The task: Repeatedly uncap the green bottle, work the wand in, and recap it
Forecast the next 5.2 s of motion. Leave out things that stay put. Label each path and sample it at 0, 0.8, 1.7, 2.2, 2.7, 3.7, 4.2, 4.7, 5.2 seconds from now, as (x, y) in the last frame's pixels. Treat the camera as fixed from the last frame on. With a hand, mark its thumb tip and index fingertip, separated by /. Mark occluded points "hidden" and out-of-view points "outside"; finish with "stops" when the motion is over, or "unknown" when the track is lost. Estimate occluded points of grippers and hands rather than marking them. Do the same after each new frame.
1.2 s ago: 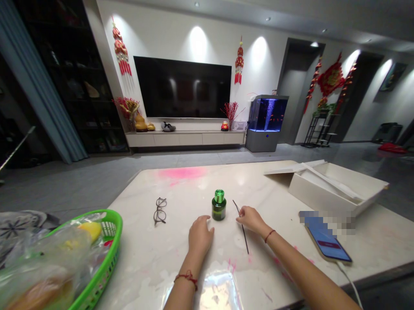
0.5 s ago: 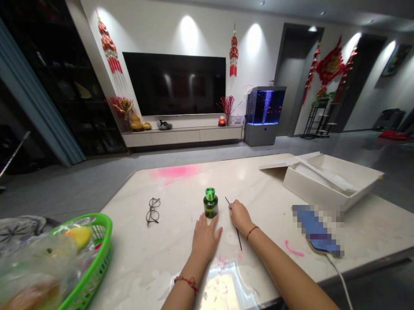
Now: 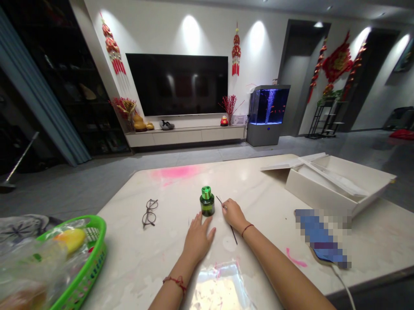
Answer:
green glass bottle: (207, 206) (207, 206) (207, 206) (207, 206) (207, 208) (207, 213) (209, 222) (211, 236) (211, 246)
shiny green bottle cap: (206, 192) (206, 192) (206, 192) (206, 192) (206, 193) (206, 200) (209, 207) (210, 220) (210, 227)
thin black wand: (229, 220) (216, 221) stops
left hand: (213, 229)/(212, 218) (188, 231)/(186, 238) (177, 211)/(176, 233) (188, 215)/(189, 227) (190, 220)/(192, 231) (198, 217)/(203, 214) (189, 214)/(203, 212) (186, 225)/(207, 223) (185, 228)/(199, 226)
right hand: (224, 208)/(222, 208) (237, 201)/(233, 212) (223, 206)/(239, 218) (211, 208)/(216, 199) (203, 217)/(211, 196) (206, 220)/(210, 203) (208, 229)/(212, 211) (212, 245)/(213, 223) (219, 245)/(215, 222)

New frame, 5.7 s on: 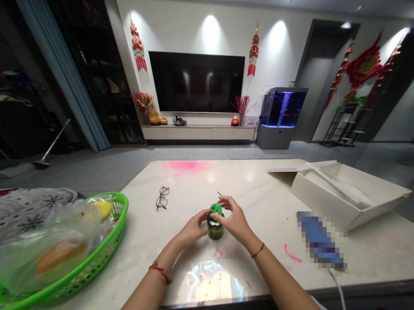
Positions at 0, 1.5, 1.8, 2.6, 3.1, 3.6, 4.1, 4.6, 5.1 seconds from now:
green glass bottle: (215, 227) (216, 220) (216, 220) (214, 221) stops
left hand: (206, 232)/(215, 210) (222, 228)/(215, 210) stops
right hand: (213, 214)/(219, 200) (215, 210)/(214, 199) (215, 211)/(213, 197) (208, 214)/(219, 191) (215, 205)/(222, 205) (213, 207)/(221, 204) (215, 208)/(218, 204) (216, 209)/(216, 202) (215, 211)/(219, 196)

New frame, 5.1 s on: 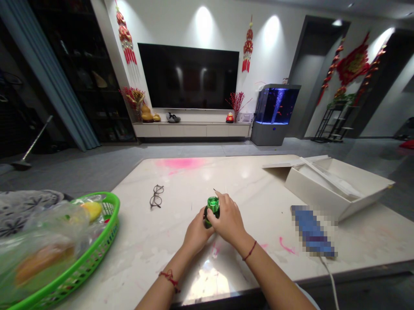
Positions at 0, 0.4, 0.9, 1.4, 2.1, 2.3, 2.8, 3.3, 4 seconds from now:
right hand: (211, 209)/(215, 193) (210, 210)/(220, 206) (209, 208)/(218, 206) (210, 209)/(217, 206) (212, 211)/(214, 206) (213, 212)/(212, 205) (211, 212)/(212, 205) (213, 211)/(224, 201) (208, 211)/(218, 208)

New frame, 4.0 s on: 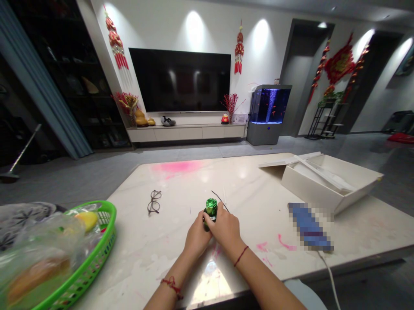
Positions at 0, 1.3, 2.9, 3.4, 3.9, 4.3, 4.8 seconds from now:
right hand: (207, 213)/(217, 210) (210, 217)/(217, 212) (205, 213)/(217, 201) (203, 209)/(217, 209) (207, 210)/(217, 207) (210, 213)/(218, 210) (210, 214)/(216, 210)

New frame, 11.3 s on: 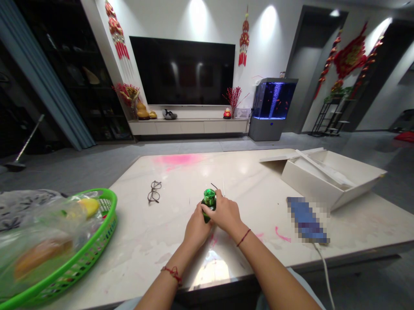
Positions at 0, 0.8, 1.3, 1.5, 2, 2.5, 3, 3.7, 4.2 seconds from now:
shiny green bottle cap: (209, 196) (214, 191) (222, 193) (225, 195) (228, 205) (228, 208) (227, 213) (225, 208) (223, 212)
right hand: (204, 205)/(215, 198) (210, 197)/(218, 193) (219, 199)/(226, 196) (223, 201)/(229, 197) (236, 211)/(231, 202) (234, 213)/(231, 205) (230, 217)/(228, 208) (225, 212)/(225, 202) (221, 210)/(223, 203)

